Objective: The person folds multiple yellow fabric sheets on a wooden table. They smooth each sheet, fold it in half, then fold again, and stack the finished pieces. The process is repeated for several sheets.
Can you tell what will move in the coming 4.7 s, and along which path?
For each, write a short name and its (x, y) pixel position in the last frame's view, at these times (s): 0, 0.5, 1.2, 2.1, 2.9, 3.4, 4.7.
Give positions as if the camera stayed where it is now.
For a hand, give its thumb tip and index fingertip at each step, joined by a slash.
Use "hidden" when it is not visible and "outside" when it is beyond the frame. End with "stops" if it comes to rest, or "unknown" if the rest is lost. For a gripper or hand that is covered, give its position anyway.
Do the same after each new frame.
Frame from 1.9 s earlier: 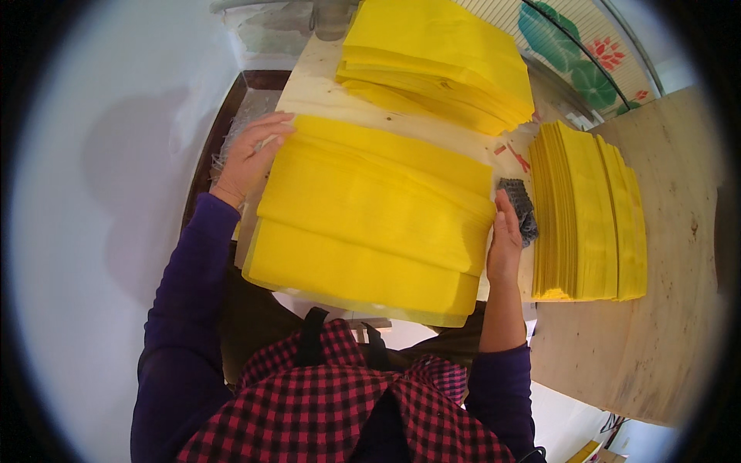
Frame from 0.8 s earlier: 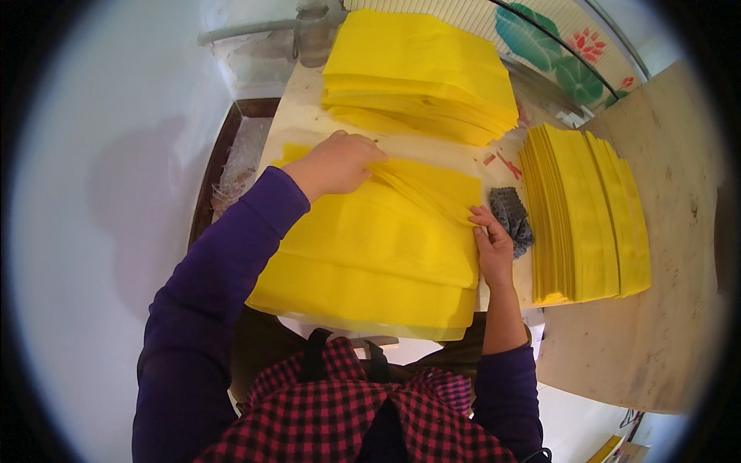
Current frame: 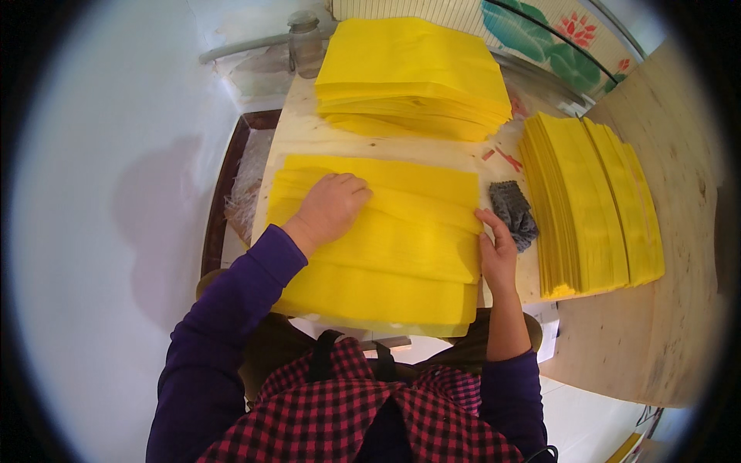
folded yellow fabric bundle: (376, 231) (370, 233) (366, 230) (367, 229) (376, 229) (363, 219) (376, 227)
left hand: (355, 205)/(366, 195) (354, 213)/(368, 198) (346, 188)/(342, 163) (332, 213)/(339, 194) (334, 212)/(337, 198) (411, 208)/(398, 174) (329, 193)/(302, 163)
right hand: (483, 236)/(478, 216) (439, 241)/(437, 210) (405, 234)/(408, 202) (380, 231)/(390, 195) (418, 228)/(454, 201) unknown

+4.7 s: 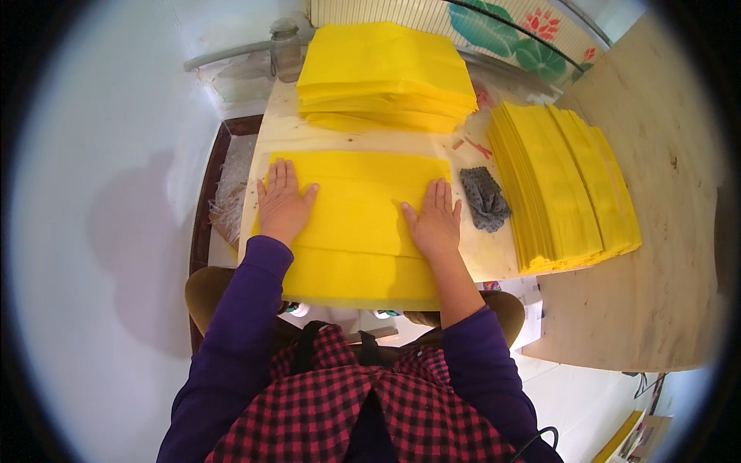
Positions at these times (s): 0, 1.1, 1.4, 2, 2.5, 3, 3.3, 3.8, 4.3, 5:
folded yellow fabric bundle: (357, 216) (346, 211) (348, 211) (339, 157) (408, 130) (428, 89) (455, 111) (546, 179) (552, 192) (548, 193)
left hand: (311, 187)/(285, 161) (279, 192)/(264, 169) (279, 191)/(263, 168) (253, 169)/(225, 141) (392, 165)/(389, 137) (432, 154)/(430, 115) (464, 137)/(456, 101) (539, 145)/(534, 138) (543, 147)/(537, 143) (525, 127)/(514, 115)
right hand: (404, 205)/(436, 182) (385, 189)/(386, 172) (369, 190)/(372, 180) (404, 163)/(406, 153) (437, 187)/(435, 170) (468, 203)/(463, 190) (511, 256)/(506, 246) (579, 265)/(582, 255) (589, 245)/(598, 238) (590, 248)/(598, 242)

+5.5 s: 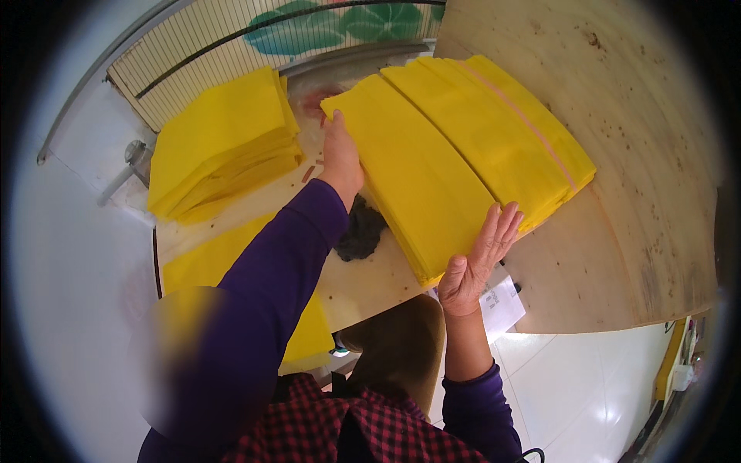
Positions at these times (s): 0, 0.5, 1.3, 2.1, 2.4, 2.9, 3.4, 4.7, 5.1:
folded yellow fabric bundle: (417, 174) (419, 172) (422, 154) stops
stack of flat yellow fabric sheets: (214, 264) (214, 264) (214, 264) (214, 264) (214, 264) (214, 264) (214, 264) (222, 310) (228, 312)
dark gray cloth: (361, 230) (361, 230) (361, 230) (345, 217) (349, 211) (352, 216) stops
left hand: (335, 113)/(352, 107) (338, 114)/(358, 110) (237, 185)/(248, 173) (136, 363)/(129, 350) (145, 357)/(137, 344) (147, 353)/(140, 338) (185, 338)/(169, 318) (177, 327)/(177, 319) (191, 331)/(195, 329)
right hand: (456, 258)/(499, 205) (455, 250)/(496, 205) (365, 350)/(379, 309) (351, 236)/(353, 226) (357, 224)/(366, 224) (376, 239)/(372, 218) (333, 295)/(337, 262) (332, 270)/(342, 251) (325, 274)/(336, 253)

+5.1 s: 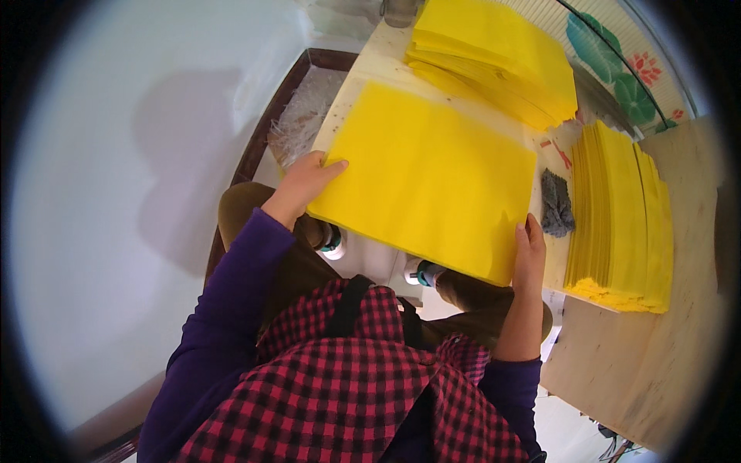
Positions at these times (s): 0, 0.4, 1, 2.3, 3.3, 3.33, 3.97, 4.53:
left hand: (340, 164)/(335, 165) (345, 164)/(339, 165) (342, 143)/(346, 152) (347, 135)/(352, 142) (330, 162)/(335, 159) (329, 164)/(333, 160) (310, 182)/(304, 170) (338, 166)/(341, 159)
right hand: (521, 224)/(527, 215) (518, 222)/(524, 212) (515, 224)/(522, 212) (517, 219)/(521, 209) (513, 230)/(520, 218) (511, 230)/(519, 218) (505, 232)/(519, 219) (508, 226)/(507, 218)

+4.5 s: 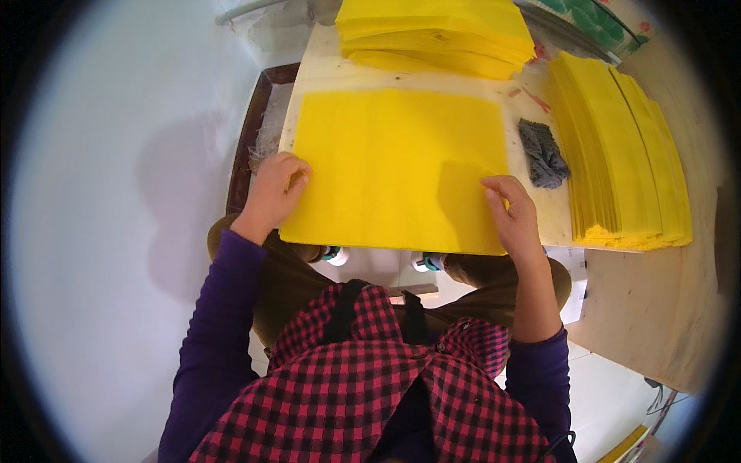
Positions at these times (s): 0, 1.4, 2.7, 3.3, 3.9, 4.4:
left hand: (303, 178)/(304, 170) (311, 149)/(318, 138) (304, 179)/(310, 171) (301, 183)/(309, 173) (303, 182)/(308, 173) (282, 200)/(286, 182)
right hand: (492, 191)/(489, 183) (491, 159)/(492, 150) (498, 193)/(498, 182) (494, 199)/(493, 186) (502, 190)/(502, 177) (515, 220)/(517, 202)

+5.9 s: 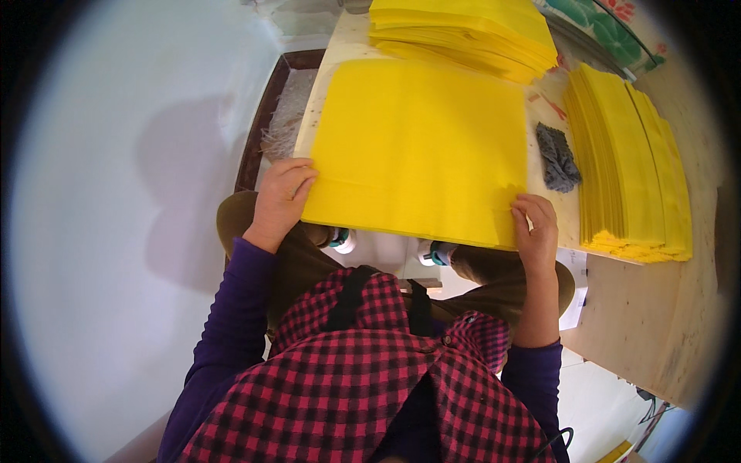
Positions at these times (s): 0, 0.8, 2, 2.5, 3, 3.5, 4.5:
left hand: (309, 181)/(312, 173) (309, 188)/(311, 180) (287, 169)/(296, 153) (290, 163)/(312, 147) (278, 162)/(299, 147) (284, 173)/(299, 155) (321, 191)/(329, 176)
right hand: (519, 210)/(519, 204) (516, 215)/(518, 209) (536, 214)/(537, 198) (531, 210)/(528, 191) (545, 217)/(541, 198) (544, 220)/(532, 209) (548, 200)/(549, 191)

